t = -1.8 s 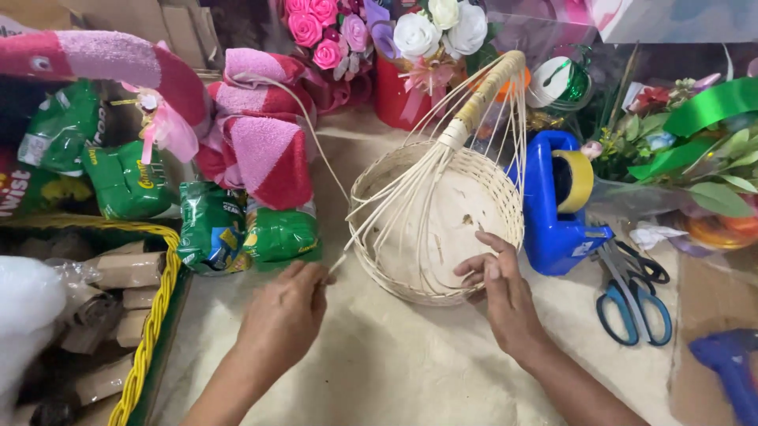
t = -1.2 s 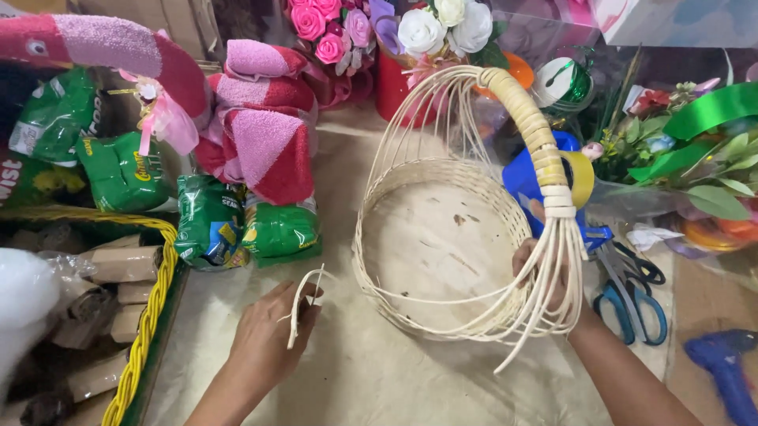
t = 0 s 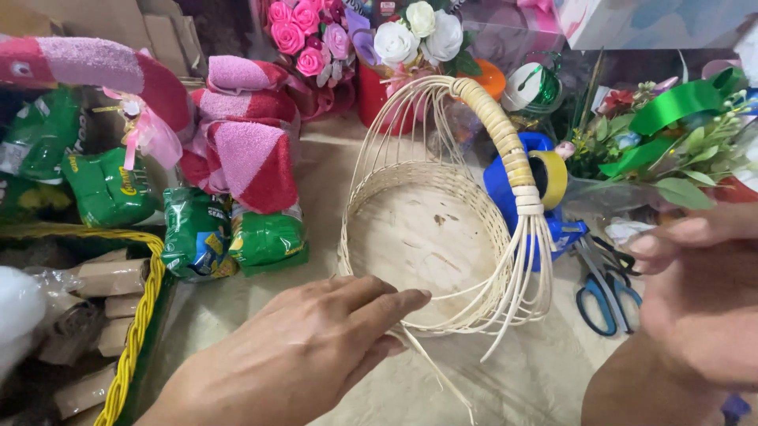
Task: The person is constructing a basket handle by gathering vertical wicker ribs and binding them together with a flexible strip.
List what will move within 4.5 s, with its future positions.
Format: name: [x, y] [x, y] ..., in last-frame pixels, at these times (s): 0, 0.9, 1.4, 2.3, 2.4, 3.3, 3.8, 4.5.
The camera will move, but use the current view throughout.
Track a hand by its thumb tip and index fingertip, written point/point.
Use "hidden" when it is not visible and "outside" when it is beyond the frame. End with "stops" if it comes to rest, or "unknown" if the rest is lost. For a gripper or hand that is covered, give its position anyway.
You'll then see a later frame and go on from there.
cream wicker basket with handle: [432, 243] [431, 235] [432, 228] [424, 225] [424, 224] [415, 227] [418, 229] [429, 232]
short thin wicker strip: [436, 369] [451, 327] [450, 319] [471, 313] [474, 313] [472, 299] [459, 292] [348, 320]
left hand: [401, 351]/[424, 296] [417, 304]/[470, 290] [434, 299]/[460, 297] [475, 277]/[476, 289] [471, 278]/[479, 282] [466, 259]/[494, 232] [465, 257]/[493, 245] [313, 347]/[384, 347]
right hand: outside/[691, 226] [702, 246]/[612, 223] [640, 375]/[655, 243] [590, 396]/[568, 295] [612, 408]/[600, 303] [663, 405]/[669, 289] [731, 361]/[726, 212] [733, 342]/[724, 198]

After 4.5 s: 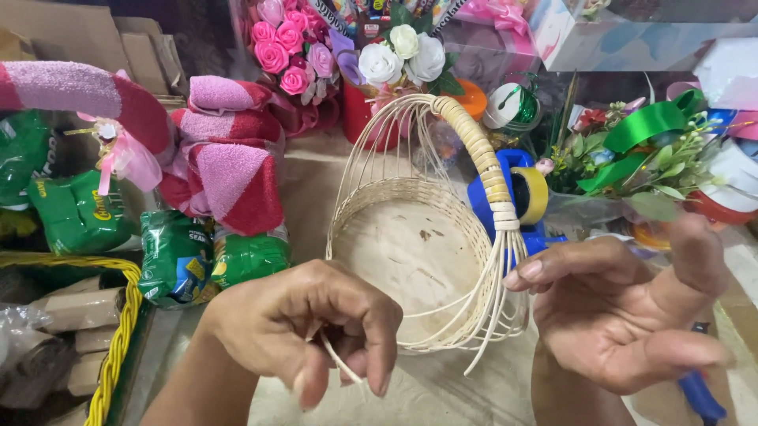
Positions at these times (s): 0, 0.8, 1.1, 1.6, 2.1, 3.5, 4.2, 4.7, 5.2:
cream wicker basket with handle: [417, 258] [417, 257] [419, 254] [425, 252] [432, 253] [440, 255] stops
short thin wicker strip: [339, 359] hidden hidden hidden [425, 244] hidden hidden hidden [451, 261]
left hand: [303, 395]/[375, 382] [425, 288]/[430, 299] [427, 270]/[463, 260] [465, 286]/[494, 289] [449, 247]/[478, 242] [480, 255]/[492, 255] [504, 285]/[503, 276] [481, 245]/[464, 253] [470, 247]/[469, 249]
right hand: [714, 365]/[698, 225] [708, 323]/[701, 195] [687, 312]/[669, 180] [693, 306]/[675, 180] [692, 305]/[673, 182] [651, 329]/[639, 212] [649, 329]/[652, 209] [641, 328]/[639, 211] [645, 327]/[647, 208]

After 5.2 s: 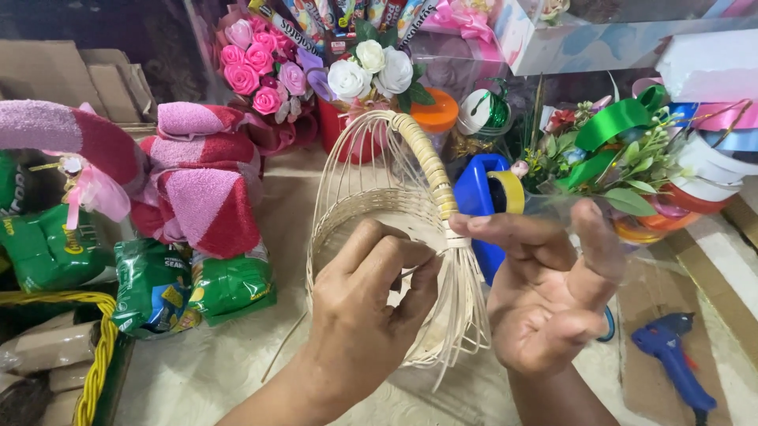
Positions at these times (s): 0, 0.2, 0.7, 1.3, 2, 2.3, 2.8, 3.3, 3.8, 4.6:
left hand: [427, 258]/[425, 260] [439, 266]/[437, 270] [438, 268]/[426, 284] [438, 261]/[420, 285] [443, 251]/[428, 263] [440, 248]/[424, 266] [439, 243]/[423, 262] [448, 253]/[430, 270] [441, 249]/[425, 266] [444, 266]/[425, 273]
right hand: [592, 329]/[590, 210] [607, 331]/[601, 210] [586, 341]/[581, 221] [582, 345]/[579, 219] [571, 336]/[574, 202] [566, 324]/[573, 200] [562, 346]/[576, 201] [507, 166]/[456, 77] [441, 179]/[412, 99] [473, 174]/[451, 85]

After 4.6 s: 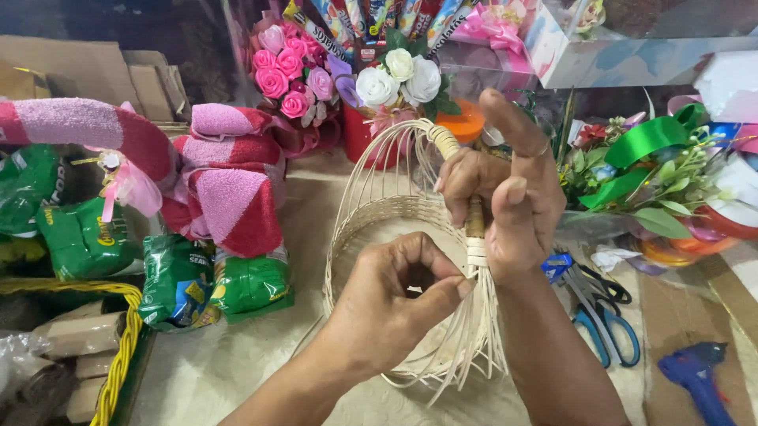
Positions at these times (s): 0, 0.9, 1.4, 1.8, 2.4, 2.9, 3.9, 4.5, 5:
short thin wicker strip: hidden hidden hidden hidden hidden hidden [466, 270] [484, 271] [479, 270]
left hand: [468, 281]/[449, 286] [446, 289]/[448, 302] [450, 283]/[458, 288] [448, 286]/[445, 313] [451, 283]/[447, 309] [447, 291]/[442, 311] [451, 285]/[449, 287] [476, 282]/[469, 283] [464, 290]/[461, 289]
right hand: [509, 191]/[488, 100] [510, 198]/[480, 107] [516, 200]/[481, 111] [506, 203]/[475, 113] [475, 214]/[453, 126] [511, 200]/[479, 105] [502, 200]/[509, 109] [541, 294]/[689, 212] [506, 303]/[605, 242]

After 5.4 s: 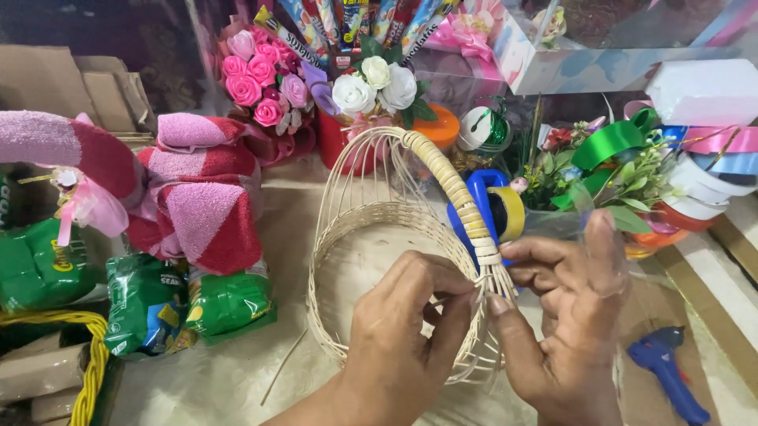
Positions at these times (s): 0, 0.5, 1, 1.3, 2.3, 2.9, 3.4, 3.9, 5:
cream wicker basket with handle: [398, 286] [401, 284] [406, 285] [410, 285] [409, 287] [414, 287] [410, 285] [411, 284] [402, 292]
short thin wicker strip: [478, 280] [477, 280] [476, 279] [475, 278] hidden [464, 284] [463, 290] [458, 280] [490, 312]
left hand: [464, 293]/[466, 297] [469, 285]/[474, 280] [460, 278]/[464, 284] [468, 281]/[467, 267] [455, 299]/[461, 306] [450, 280]/[456, 297] [459, 301]/[461, 318] [466, 296]/[459, 298] [436, 271]/[441, 267]
right hand: [498, 296]/[602, 223] [497, 291]/[588, 219] [491, 292]/[578, 220] [490, 293]/[580, 220] [493, 298]/[578, 225] [490, 293]/[575, 219] [485, 294]/[575, 218] [474, 300]/[568, 213] [484, 327]/[587, 260]

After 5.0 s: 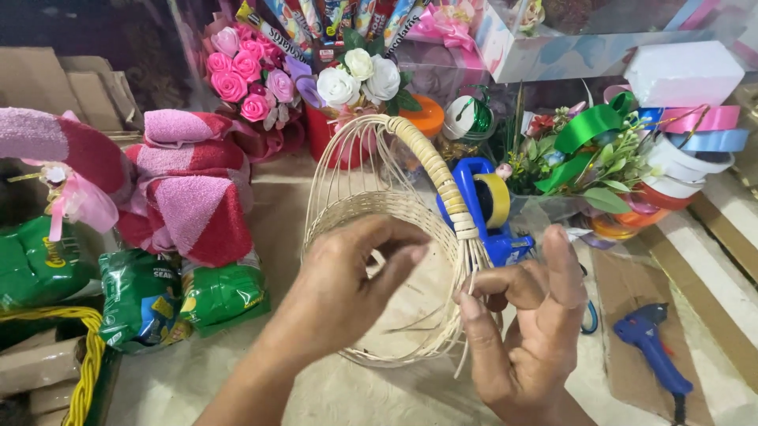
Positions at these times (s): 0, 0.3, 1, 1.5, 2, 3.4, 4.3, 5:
cream wicker basket with handle: [388, 270] [387, 270] [354, 242] [356, 227] [351, 226] stops
short thin wicker strip: [471, 284] [472, 277] [461, 237] hidden hidden hidden hidden hidden
left hand: [421, 250]/[427, 247] [353, 240]/[355, 226] [367, 204]/[358, 194] [431, 198]/[427, 196] [445, 201]/[442, 203] [415, 177]/[422, 175] [410, 150]/[416, 138] [411, 154]/[416, 144]
right hand: [467, 299]/[559, 230] [473, 295]/[558, 226] [463, 252]/[518, 170] [450, 220]/[489, 135] [445, 222]/[489, 137] [439, 214]/[488, 149] [449, 210]/[502, 140] [450, 213]/[499, 136]

